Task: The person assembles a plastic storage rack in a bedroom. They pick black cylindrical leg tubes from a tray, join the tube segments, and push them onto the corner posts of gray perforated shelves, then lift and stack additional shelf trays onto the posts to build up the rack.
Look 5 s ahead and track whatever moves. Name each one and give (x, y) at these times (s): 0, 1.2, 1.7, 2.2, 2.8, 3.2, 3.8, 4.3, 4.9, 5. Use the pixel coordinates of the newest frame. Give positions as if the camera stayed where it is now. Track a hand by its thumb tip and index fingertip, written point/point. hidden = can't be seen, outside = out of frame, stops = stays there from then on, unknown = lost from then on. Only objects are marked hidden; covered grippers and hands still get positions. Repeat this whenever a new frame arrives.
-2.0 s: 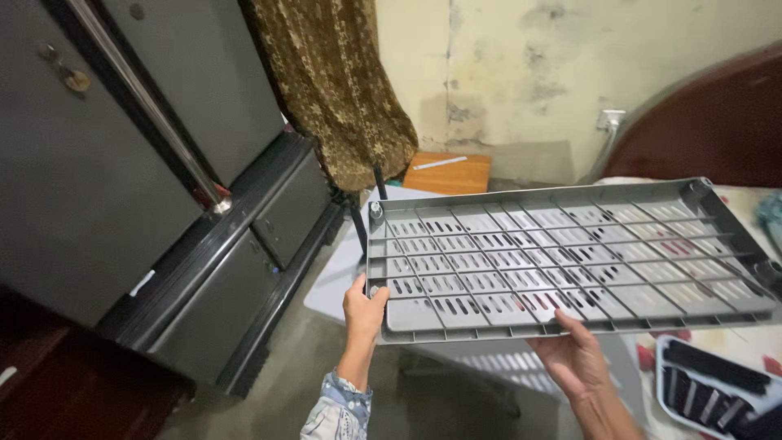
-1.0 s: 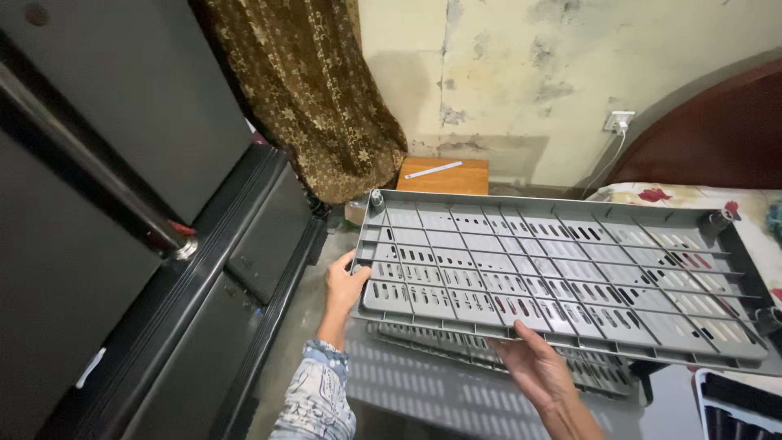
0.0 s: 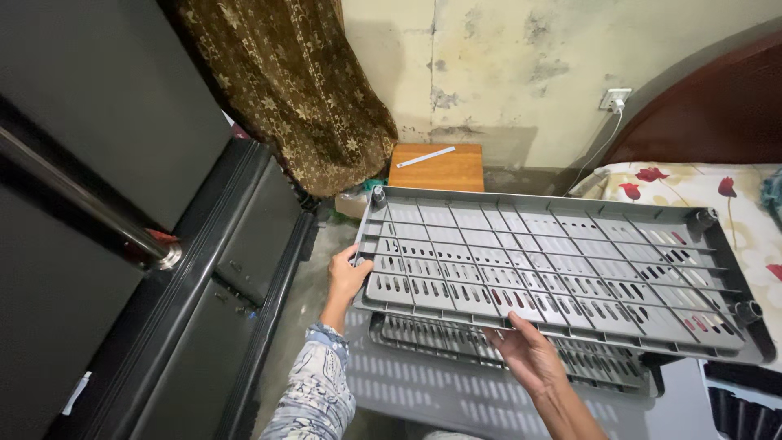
gray perforated plastic shelf: (546, 266) (539, 264) (540, 260) (539, 261) (536, 261) (535, 257) (534, 261) (532, 264) (522, 265) (521, 264)
left hand: (369, 262)/(364, 243) (360, 253)/(364, 250) (376, 283)/(382, 266) (379, 288)/(381, 263) (381, 290)/(380, 265) (380, 289)/(381, 267) (378, 284)/(378, 265) (372, 273)/(382, 266) (376, 256)/(379, 269) (374, 256)/(378, 268)
right hand: (513, 316)/(509, 303) (399, 310)/(370, 275) (401, 298)/(372, 261) (399, 298)/(368, 260) (399, 298)/(367, 259) (406, 307)/(369, 261) (399, 303)/(367, 261) (396, 301)/(363, 263) (385, 318)/(361, 261) (387, 319)/(362, 260)

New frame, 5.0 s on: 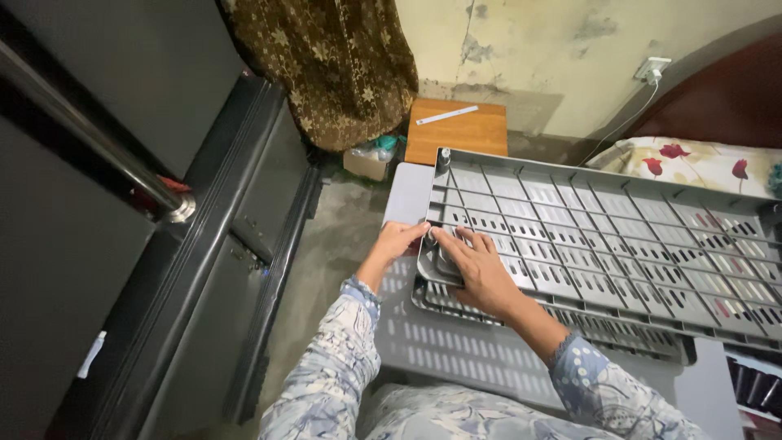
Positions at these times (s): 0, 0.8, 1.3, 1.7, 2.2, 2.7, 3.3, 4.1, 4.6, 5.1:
gray perforated plastic shelf: (601, 244) (605, 236) (585, 217) (581, 224) (574, 222) (585, 223) (585, 223) (594, 225) (596, 215) (586, 220)
left hand: (425, 226)/(426, 239) (435, 183)/(424, 179) (435, 165)/(440, 158) (434, 168)/(437, 164) (437, 167)/(442, 168) (434, 172)/(444, 169) (440, 188)/(444, 176) (442, 188)/(447, 178) (439, 212)/(447, 204) (443, 264)/(451, 245)
right hand: (455, 293)/(437, 230) (472, 159)/(468, 145) (434, 141)/(444, 154) (436, 144)/(445, 160) (436, 146)/(441, 161) (437, 152)/(446, 163) (424, 154)/(426, 154) (423, 144)/(435, 146) (443, 163)/(458, 141) (432, 278)/(447, 210)

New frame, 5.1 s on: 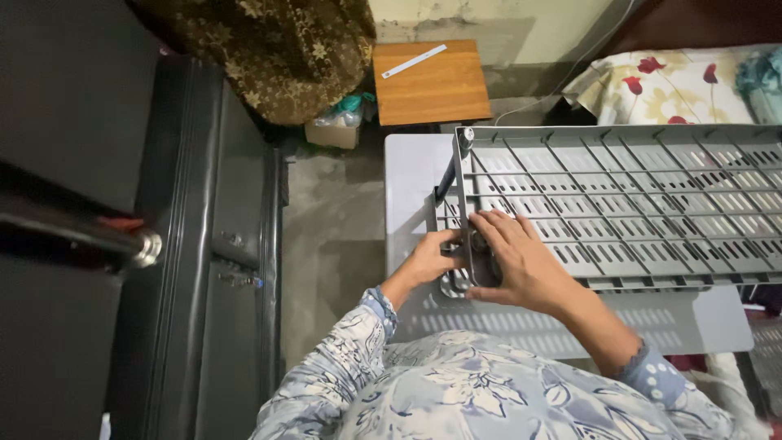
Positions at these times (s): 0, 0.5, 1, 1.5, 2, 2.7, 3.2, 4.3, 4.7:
gray perforated plastic shelf: (635, 205) (637, 211) (634, 212) (637, 215) (645, 217) (647, 200) (650, 213) (666, 215) (682, 236)
left hand: (467, 261)/(471, 237) (461, 253)/(459, 231) (460, 230)/(468, 241) (460, 228)/(464, 233) (462, 221)/(466, 226) (465, 155)/(468, 151) (470, 161)/(474, 157) (509, 274)/(500, 261) (521, 293)/(517, 273)
right hand: (470, 295)/(476, 215) (484, 286)/(477, 220) (482, 291)/(477, 219) (482, 291)/(476, 222) (476, 290)/(479, 216) (470, 166)/(474, 124) (480, 177)/(483, 132) (529, 279)/(530, 253) (537, 299)/(546, 269)

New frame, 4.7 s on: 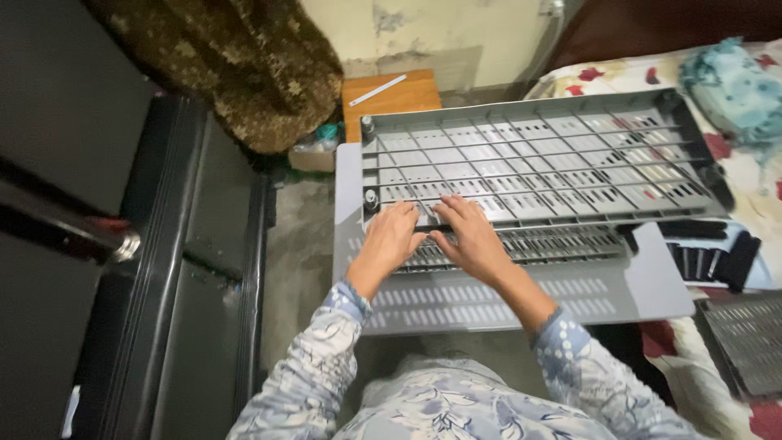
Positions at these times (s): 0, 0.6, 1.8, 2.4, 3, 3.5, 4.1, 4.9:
gray perforated plastic shelf: (534, 165) (533, 190) (597, 205) (562, 189) (574, 174) (608, 170) (615, 169) (617, 164)
left hand: (423, 236)/(416, 218) (456, 296)/(455, 261) (719, 282)/(744, 240) (720, 255)/(740, 192) (705, 229)/(714, 172) (712, 230)/(714, 175) (716, 223)/(707, 178) (714, 219)/(702, 176)
right hand: (434, 237)/(437, 210) (527, 277)/(539, 248) (736, 276)/(725, 262) (705, 237)/(699, 220) (652, 222)/(641, 200) (663, 219)/(650, 206) (679, 176)/(653, 175) (677, 175)/(650, 182)

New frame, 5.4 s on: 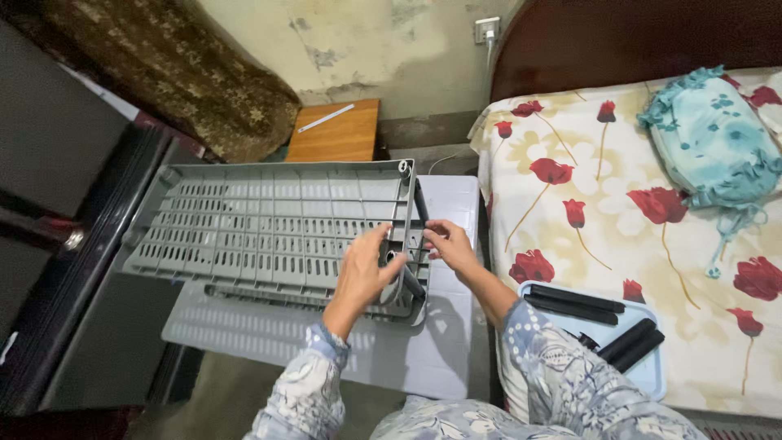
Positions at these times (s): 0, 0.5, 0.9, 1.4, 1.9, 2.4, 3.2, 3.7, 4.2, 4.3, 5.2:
gray perforated plastic shelf: (275, 230) (274, 235) (272, 241) (266, 240) (267, 242) (275, 237) (283, 229) (285, 225) (283, 217) (281, 219) (275, 211)
left hand: (403, 258)/(387, 224) (416, 172)/(403, 173) (414, 174)/(402, 184) (415, 176)/(402, 182) (414, 179)/(402, 185) (423, 224)/(403, 194) (422, 222)/(404, 194) (390, 267)/(382, 231) (387, 261)/(379, 226) (387, 261)/(377, 226) (372, 322)/(366, 289)
right hand: (426, 231)/(425, 227) (418, 200)/(421, 177) (411, 199)/(413, 186) (415, 209)/(410, 190) (420, 204)/(419, 182) (408, 193)/(414, 163) (411, 190)/(418, 157) (409, 256)/(402, 239) (417, 241)/(399, 231) (422, 245)/(403, 231) (378, 332)/(377, 315)

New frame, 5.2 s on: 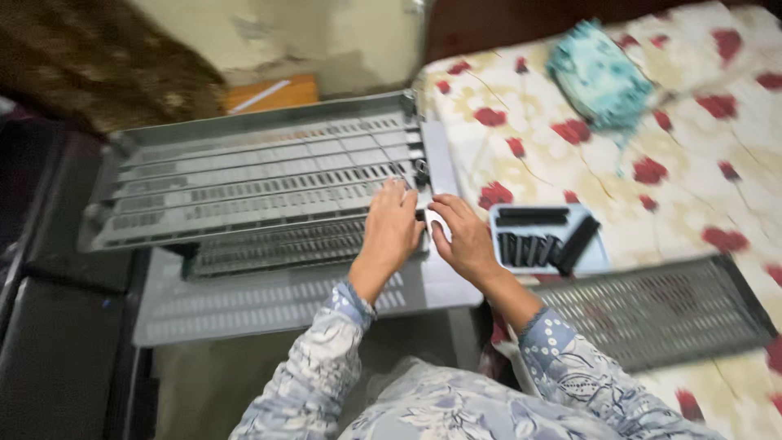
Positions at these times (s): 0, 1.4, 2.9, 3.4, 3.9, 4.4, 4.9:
long black leg tube: (580, 247) (580, 247) (602, 220) (551, 192) (484, 167) (469, 127) (447, 122)
left hand: (421, 225)/(413, 193) (604, 318)/(600, 299) (579, 232)/(572, 231) (529, 215)/(529, 200) (460, 184)/(465, 172) (429, 204)/(405, 167) (436, 219)/(411, 168)
right hand: (434, 226)/(432, 208) (569, 293)/(568, 286) (600, 257)/(594, 233) (535, 233)/(530, 216) (468, 166)/(464, 166) (446, 119)/(455, 126) (421, 120)/(429, 130)

